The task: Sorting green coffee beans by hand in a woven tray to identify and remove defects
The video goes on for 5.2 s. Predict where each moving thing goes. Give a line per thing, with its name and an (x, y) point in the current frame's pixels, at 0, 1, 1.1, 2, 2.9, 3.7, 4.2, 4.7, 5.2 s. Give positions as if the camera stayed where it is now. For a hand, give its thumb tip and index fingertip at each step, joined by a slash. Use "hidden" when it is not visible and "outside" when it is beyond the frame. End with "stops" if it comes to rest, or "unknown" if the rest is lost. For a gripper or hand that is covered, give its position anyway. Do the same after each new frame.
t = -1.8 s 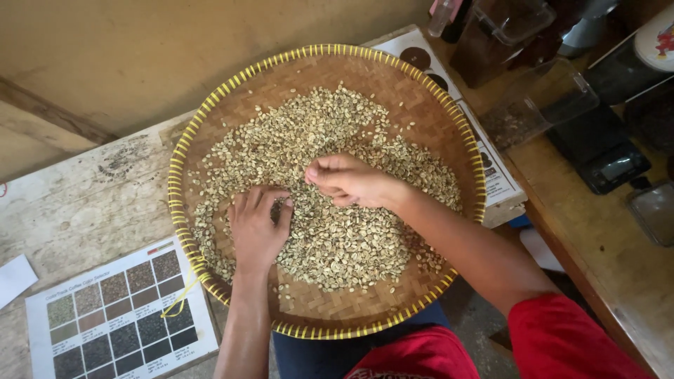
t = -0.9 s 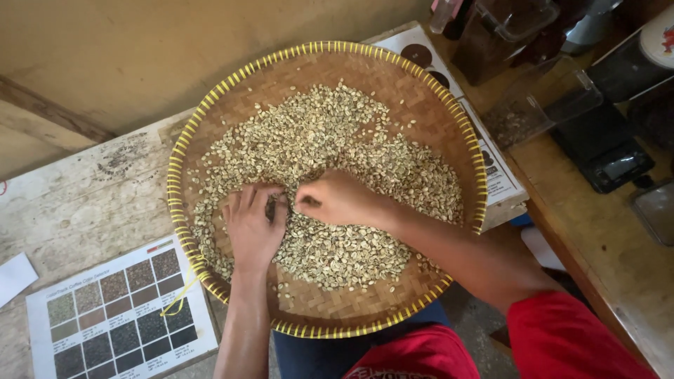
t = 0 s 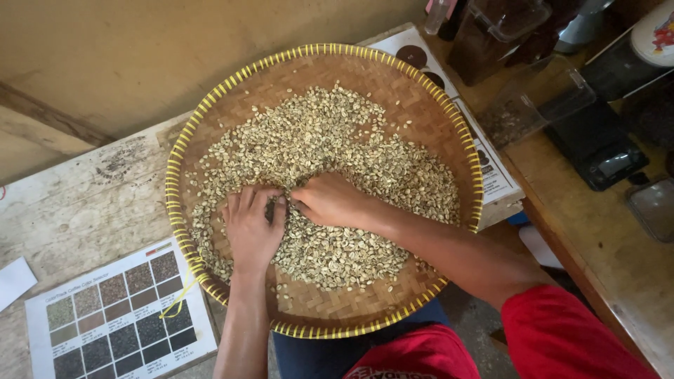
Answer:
left hand: (281, 201)/(279, 196) (281, 200)/(280, 194) (281, 201)/(280, 195) (279, 199)/(279, 194) (272, 188)/(250, 173) (349, 242)/(350, 211) (310, 210)/(309, 191) (308, 207)/(302, 196) (278, 195)/(268, 184)
right hand: (304, 207)/(301, 208) (305, 213)/(307, 212) (305, 212)/(305, 210) (310, 171)/(307, 181) (331, 125)/(328, 149) (337, 125)/(329, 130) (476, 45)/(472, 65) (538, 44)/(536, 75) (378, 229)/(365, 207)

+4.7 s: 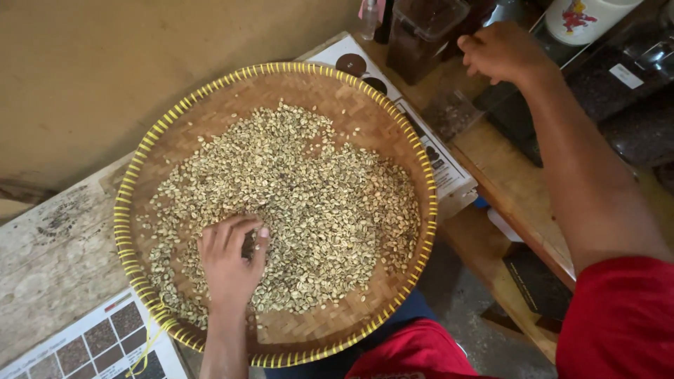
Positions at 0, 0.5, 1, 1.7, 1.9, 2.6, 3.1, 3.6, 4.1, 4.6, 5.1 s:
left hand: (267, 229)/(259, 220) (232, 223)/(221, 213) (228, 224)/(216, 217) (192, 227)/(187, 225) (159, 251)/(166, 236) (137, 266)/(153, 249) (174, 236)/(179, 221) (217, 226)/(216, 209) (272, 234)/(255, 204) (310, 255)/(292, 213) (262, 224)/(252, 209)
right hand: (461, 38)/(466, 67) (335, 242)/(321, 221) (307, 214)/(280, 202) (285, 255)/(267, 241) (285, 319)/(241, 310) (207, 257)/(204, 230) (263, 171)/(263, 154) (296, 215)/(289, 189) (319, 163)/(314, 130) (305, 269)/(283, 227) (322, 198)/(308, 187)

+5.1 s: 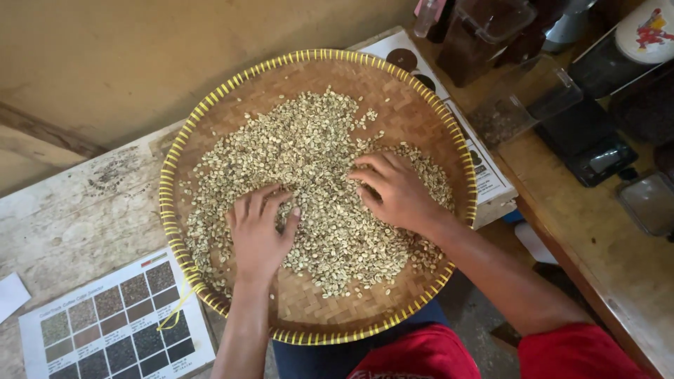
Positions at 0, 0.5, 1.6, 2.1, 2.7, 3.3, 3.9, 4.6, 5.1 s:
left hand: (297, 207)/(289, 191) (359, 250)/(354, 218) (308, 216)/(295, 196) (235, 199)/(198, 190) (253, 191)/(251, 176) (265, 196)/(267, 187) (259, 197)/(263, 186) (270, 200)/(269, 188) (299, 216)/(293, 197)
right hand: (360, 189)/(348, 176) (356, 192)/(351, 181) (356, 193)/(351, 184) (332, 141)/(329, 117) (285, 157)/(281, 130) (328, 161)/(310, 145) (355, 89)/(326, 87) (395, 195)/(394, 161) (325, 214)/(318, 209)

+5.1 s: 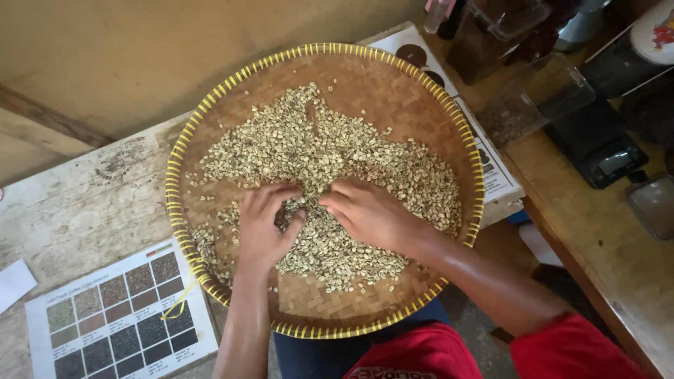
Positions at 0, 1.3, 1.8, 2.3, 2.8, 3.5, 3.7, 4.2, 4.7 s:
left hand: (306, 211)/(300, 192) (301, 209)/(297, 190) (290, 201)/(287, 187) stops
right hand: (332, 210)/(325, 205) (333, 186)/(327, 188) (326, 217)/(318, 220) (325, 211)/(317, 211) (322, 216)/(312, 214) (332, 174)/(324, 186) (325, 197)/(322, 199) (336, 203)/(324, 196) (335, 197)/(329, 197)

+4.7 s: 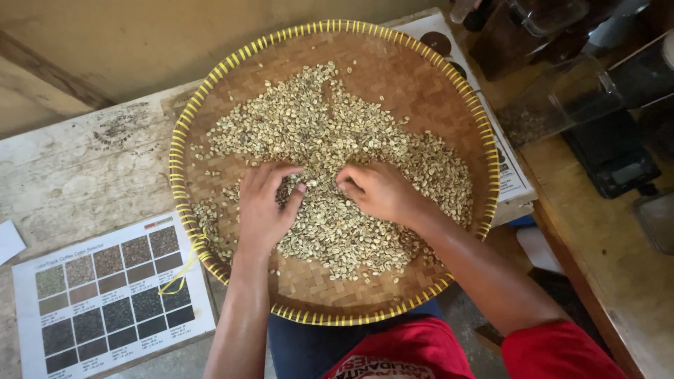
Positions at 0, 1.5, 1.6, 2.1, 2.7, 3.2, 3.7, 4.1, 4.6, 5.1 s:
left hand: (304, 185)/(304, 170) (304, 185)/(304, 169) (305, 185)/(303, 169) (303, 184)/(302, 169) (303, 185)/(303, 171) (304, 187)/(302, 171) (302, 184)/(300, 171) (288, 178)/(287, 165) (259, 169)/(262, 160) (212, 180)/(221, 162)
right hand: (348, 185)/(342, 185) (335, 192)/(329, 192) (333, 192)/(328, 191) (356, 162)/(350, 171) (458, 124)/(449, 112) (583, 67)/(563, 80) (409, 239)/(391, 203) (376, 203)/(353, 184) (314, 313)/(278, 288) (268, 288)/(265, 273)

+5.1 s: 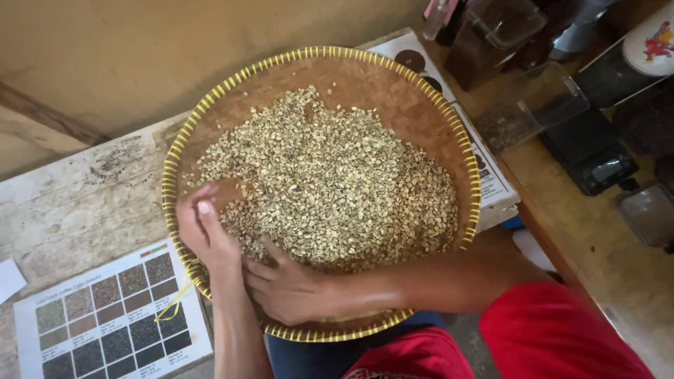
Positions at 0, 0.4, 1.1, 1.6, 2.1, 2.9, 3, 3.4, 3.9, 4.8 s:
left hand: (199, 204)/(209, 186) (198, 204)/(209, 189) (170, 222)/(185, 207) (183, 217)/(194, 204) (253, 187)/(240, 169) (341, 214)/(335, 181) (347, 223)/(344, 190) (319, 202)/(311, 187) (328, 217)/(317, 197) (293, 204)/(285, 194)
right hand: (261, 306)/(257, 291) (238, 239)/(223, 217) (232, 271)/(215, 250) (222, 187)/(223, 166) (290, 155)/(292, 139) (350, 219)/(338, 194) (349, 231)/(339, 206) (355, 215)/(346, 196) (355, 219)/(353, 200) (355, 205)/(353, 183)

